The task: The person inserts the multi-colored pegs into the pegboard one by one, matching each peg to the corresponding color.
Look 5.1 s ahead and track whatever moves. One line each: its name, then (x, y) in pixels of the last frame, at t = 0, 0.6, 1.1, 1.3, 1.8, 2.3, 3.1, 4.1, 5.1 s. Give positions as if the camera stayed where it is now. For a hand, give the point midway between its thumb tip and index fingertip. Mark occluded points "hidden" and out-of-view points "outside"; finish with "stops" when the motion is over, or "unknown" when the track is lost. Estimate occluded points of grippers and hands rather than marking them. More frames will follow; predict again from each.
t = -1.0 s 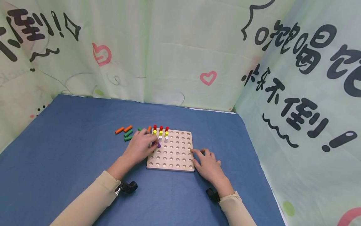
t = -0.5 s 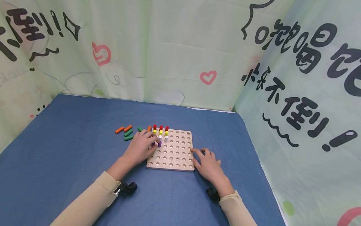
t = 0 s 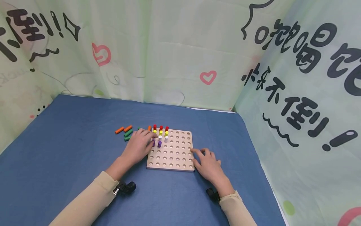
purple peg: hidden (148, 137) (148, 137) hidden hidden hidden (152, 136) (161, 140) (165, 145)
left hand: (161, 139) (156, 136) (154, 138) (153, 138) (152, 140) (154, 138) (161, 136) (168, 139) (171, 143)

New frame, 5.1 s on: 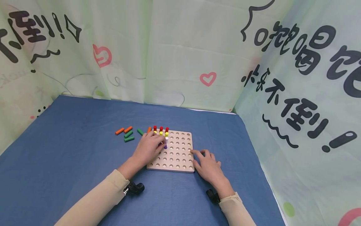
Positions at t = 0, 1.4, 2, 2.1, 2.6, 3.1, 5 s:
green peg: (129, 139) (129, 139) hidden hidden hidden hidden (146, 145)
left hand: (171, 144) (161, 140) (149, 138) (148, 139) (144, 140) (143, 142) (156, 145)

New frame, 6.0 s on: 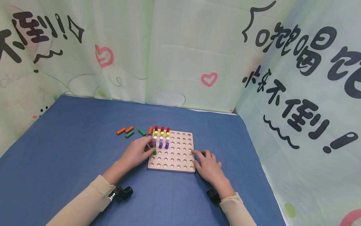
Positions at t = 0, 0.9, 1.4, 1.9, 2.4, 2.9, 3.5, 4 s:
green peg: (130, 134) (130, 134) (130, 134) hidden hidden hidden hidden (136, 139)
left hand: (161, 147) (161, 149) (161, 148) (150, 136) (141, 135) (138, 136) (140, 138) (143, 139)

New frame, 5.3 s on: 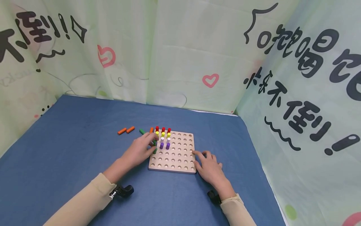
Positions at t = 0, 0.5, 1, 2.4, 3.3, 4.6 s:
green peg: (154, 143) (159, 149) (159, 150) hidden hidden (161, 151)
left hand: (163, 143) (168, 149) (168, 151) (170, 148) (171, 148) (154, 132)

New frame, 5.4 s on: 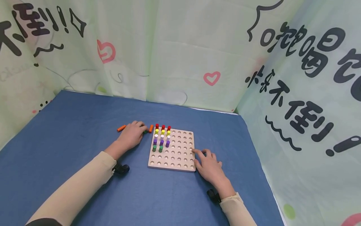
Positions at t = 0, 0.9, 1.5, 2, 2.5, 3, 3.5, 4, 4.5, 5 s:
green peg: (145, 132) (148, 133) (158, 134) (164, 140) (167, 150) stops
left hand: (151, 131) (156, 132) (166, 136) (171, 142) (174, 146) (174, 147) (174, 148) (168, 133) (158, 130) (158, 132)

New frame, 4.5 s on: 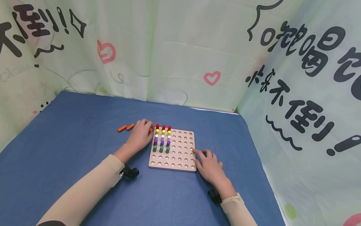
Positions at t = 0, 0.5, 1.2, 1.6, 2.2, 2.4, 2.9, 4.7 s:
orange peg: (151, 130) hidden hidden (151, 132) (149, 131) (150, 133) (153, 144) (154, 155)
left hand: (159, 130) (158, 132) (159, 131) (155, 132) (158, 132) (158, 133) (160, 145) (158, 147)

